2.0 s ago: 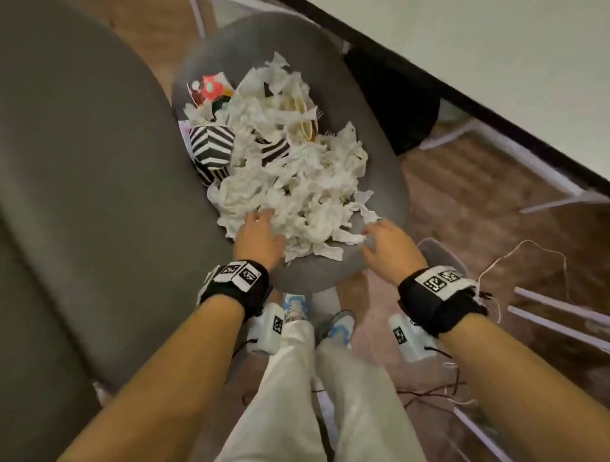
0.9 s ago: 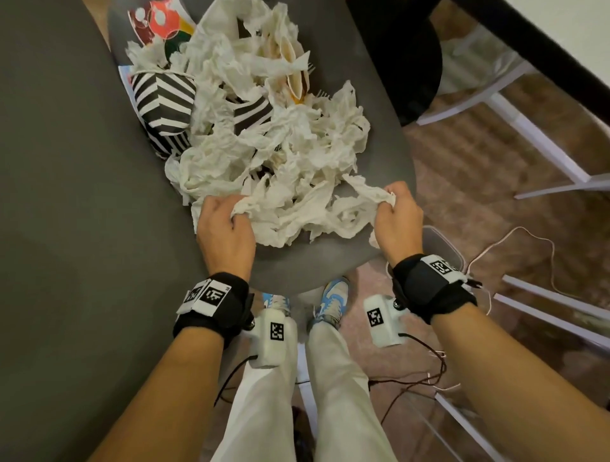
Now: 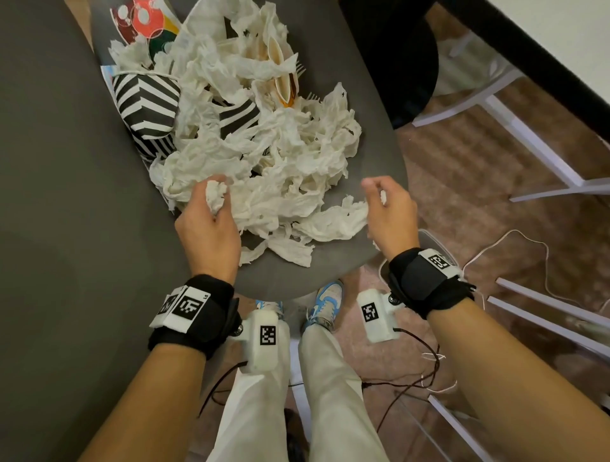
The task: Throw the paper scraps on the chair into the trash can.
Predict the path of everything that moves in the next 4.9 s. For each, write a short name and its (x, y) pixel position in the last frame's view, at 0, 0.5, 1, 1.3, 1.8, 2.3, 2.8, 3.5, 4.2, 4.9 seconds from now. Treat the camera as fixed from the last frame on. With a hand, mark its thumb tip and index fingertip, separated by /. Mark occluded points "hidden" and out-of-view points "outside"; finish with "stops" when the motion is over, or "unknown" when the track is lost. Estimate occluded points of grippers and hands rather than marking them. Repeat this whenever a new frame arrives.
white paper scrap: (215, 195) (214, 200) (212, 202) (231, 214) (256, 216) (309, 236) (407, 286) (419, 273) hidden hidden
white paper scrap: (379, 199) (372, 208) (366, 221) (366, 224) (363, 221) (377, 239) (454, 293) (437, 282) hidden hidden
crumpled white paper wad: hidden hidden hidden hidden hidden hidden hidden hidden (294, 243) (263, 230)
left hand: (222, 188)/(224, 177) (235, 199)/(219, 190) (225, 194)/(221, 183) (269, 193)/(247, 216) (284, 192)/(285, 216) (313, 202)/(323, 223) (417, 268)/(420, 277) (416, 289)/(423, 259) (282, 246)/(280, 221) (242, 234)/(244, 203)
right hand: (364, 179)/(360, 186) (366, 195)/(360, 188) (352, 212)/(354, 214) (344, 208)/(350, 224) (362, 229)/(355, 211) (367, 232)/(360, 242) (453, 297)/(452, 280) (426, 298)/(447, 279) (346, 249)/(350, 218) (354, 221)/(335, 209)

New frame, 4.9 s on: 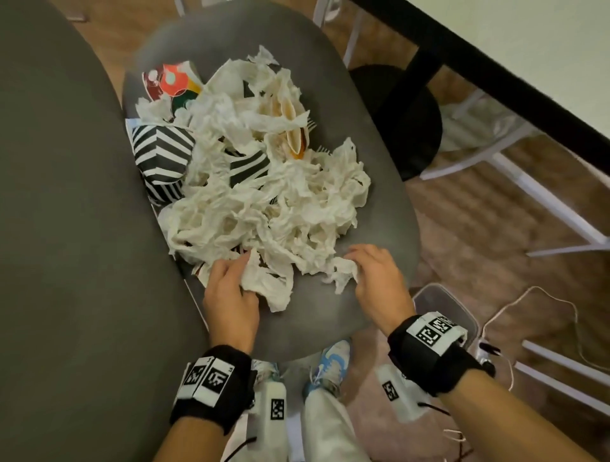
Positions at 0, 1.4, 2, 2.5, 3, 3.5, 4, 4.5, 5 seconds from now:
crumpled white paper wad: (266, 280) (278, 283) (283, 277) (249, 281) (293, 280) (380, 294) (436, 325) (437, 335) (453, 330)
small white paper scrap: (341, 271) (340, 277) (359, 276) (367, 284) (383, 294) (434, 326) (475, 368) (457, 358) (462, 339)
left hand: (243, 283)/(248, 251) (274, 253)/(272, 281) (287, 270)/(271, 257) (234, 278)/(233, 258) (275, 271)/(289, 252) (386, 305)/(385, 290) (461, 326)/(430, 323) (440, 340)/(437, 329) (444, 356)/(443, 344)
right hand: (364, 273)/(343, 261) (353, 271)/(345, 285) (354, 265)/(362, 282) (366, 277)/(354, 272) (375, 279)/(370, 280) (429, 333)/(427, 321) (473, 356)/(465, 363) (451, 361)/(456, 356) (459, 370)/(464, 355)

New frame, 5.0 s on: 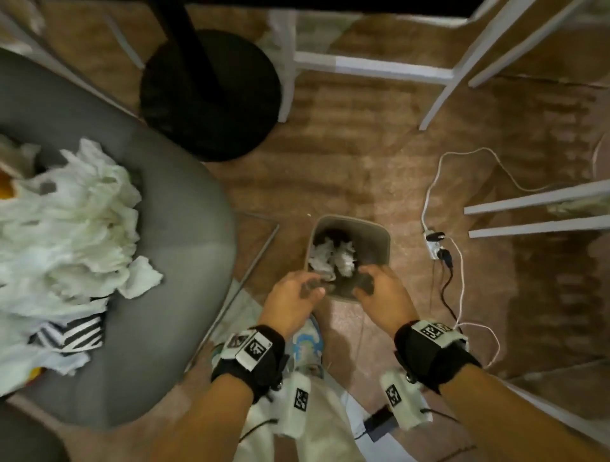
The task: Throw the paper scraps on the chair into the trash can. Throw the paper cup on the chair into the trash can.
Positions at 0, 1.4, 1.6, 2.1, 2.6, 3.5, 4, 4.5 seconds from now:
crushed multicolored paper cup: hidden outside outside (3, 360) (274, 264) (304, 256) hidden hidden
flattened striped paper cup: (72, 333) (43, 320) (50, 323) (128, 289) (326, 255) (309, 243) hidden hidden
left hand: (324, 290)/(324, 277) (12, 359)/outside outside outside/(11, 348) (267, 270)/(272, 259) (244, 296)/(251, 286) outside outside
right hand: (355, 291)/(357, 271) (72, 324)/(55, 308) (78, 316)/(60, 307) (151, 288)/(148, 280) (343, 265)/(339, 264) (311, 275)/(310, 258) (100, 295)/(79, 248) (128, 279)/(103, 275)

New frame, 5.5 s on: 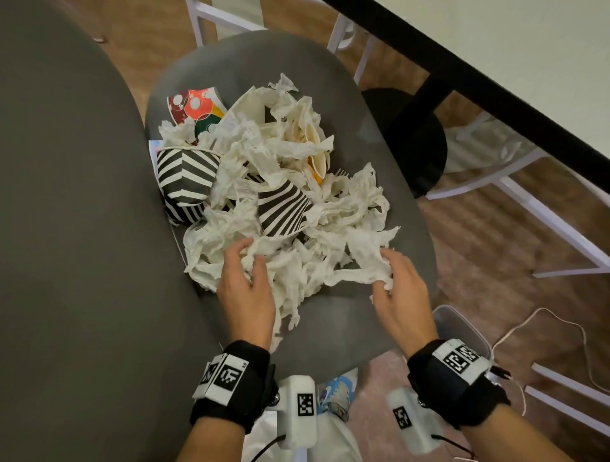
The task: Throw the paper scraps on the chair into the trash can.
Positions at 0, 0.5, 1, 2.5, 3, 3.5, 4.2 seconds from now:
white paper scrap: (259, 251) (259, 252) (275, 269) (344, 289) (458, 343) (468, 358) hidden
white paper strip: (374, 262) (386, 271) (398, 268) (419, 322) (494, 377) (478, 380) hidden
left hand: (258, 255)/(256, 242) (255, 251)/(265, 262) (277, 267)/(279, 258) (362, 282)/(360, 293) (456, 346)/(464, 345) (473, 370)/(469, 351) (403, 327)/(405, 316)
right hand: (380, 281)/(374, 264) (390, 290)/(383, 278) (393, 286)/(390, 265) (415, 320)/(422, 331) (499, 390)/(490, 374) (481, 389)/(481, 372) (467, 328)/(465, 305)

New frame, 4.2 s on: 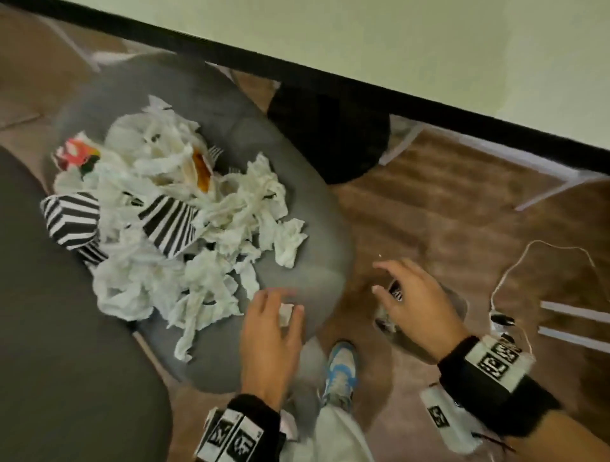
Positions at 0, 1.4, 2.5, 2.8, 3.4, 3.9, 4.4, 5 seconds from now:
ragged white paper scrap: hidden (182, 292) (184, 303) (203, 303) (336, 309) (413, 316) (410, 316) hidden
crumpled white paper scrap: hidden (261, 274) (278, 279) (290, 287) (404, 317) (450, 332) (426, 317) hidden
left hand: (300, 307)/(299, 295) (199, 284)/(178, 287) (179, 305)/(181, 283) (202, 281)/(202, 281) (335, 292)/(346, 298) (416, 324)/(404, 311) (418, 339)/(410, 302) (133, 280)/(117, 264)
right hand: (374, 288)/(370, 266) (257, 267)/(261, 258) (282, 276)/(277, 272) (277, 280)/(277, 288) (403, 315)/(394, 318) (450, 344)/(450, 329) (433, 337)/(441, 318) (213, 241)/(217, 220)

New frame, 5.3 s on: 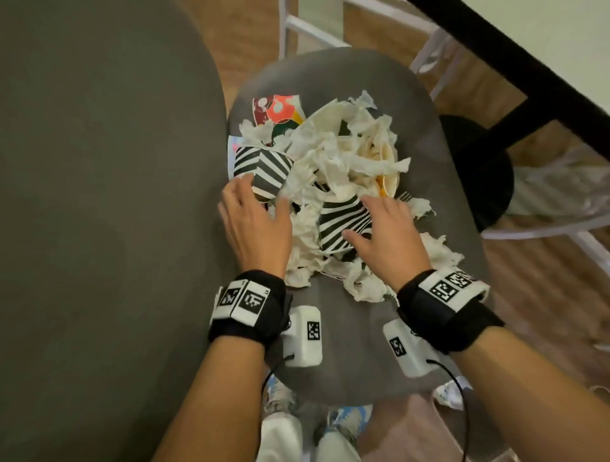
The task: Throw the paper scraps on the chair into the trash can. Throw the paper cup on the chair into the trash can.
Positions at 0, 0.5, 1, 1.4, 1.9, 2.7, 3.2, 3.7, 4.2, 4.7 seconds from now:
black-and-white chevron paper cup: (263, 170) (265, 167) (455, 270) (516, 411) (510, 429) hidden hidden hidden hidden hidden
black-and-white striped paper cup: (343, 222) (346, 223) (512, 322) (545, 451) (512, 440) hidden hidden hidden hidden hidden
long white paper scrap: hidden hidden hidden hidden hidden (354, 273) (339, 282) (334, 279) (353, 302) (371, 326)
twisted white paper strip: hidden hidden hidden hidden hidden (423, 276) (425, 285) (447, 296) (438, 316) (472, 346)
left hand: (283, 196)/(253, 176) (270, 175)/(250, 165) (452, 278)/(459, 263) (519, 413)/(508, 399) (514, 445)/(486, 417) (355, 285)/(346, 240) (330, 276)/(330, 258) (315, 265)/(330, 256) (376, 287)/(358, 281) (394, 306)/(387, 306)
right hand: (346, 230)/(363, 199) (354, 226)/(361, 219) (534, 344)/(537, 332) outside outside/(530, 459) (401, 301)/(424, 244) (433, 300)/(425, 286) (449, 307)/(450, 303) (433, 326)/(439, 324) (456, 346)/(448, 342)

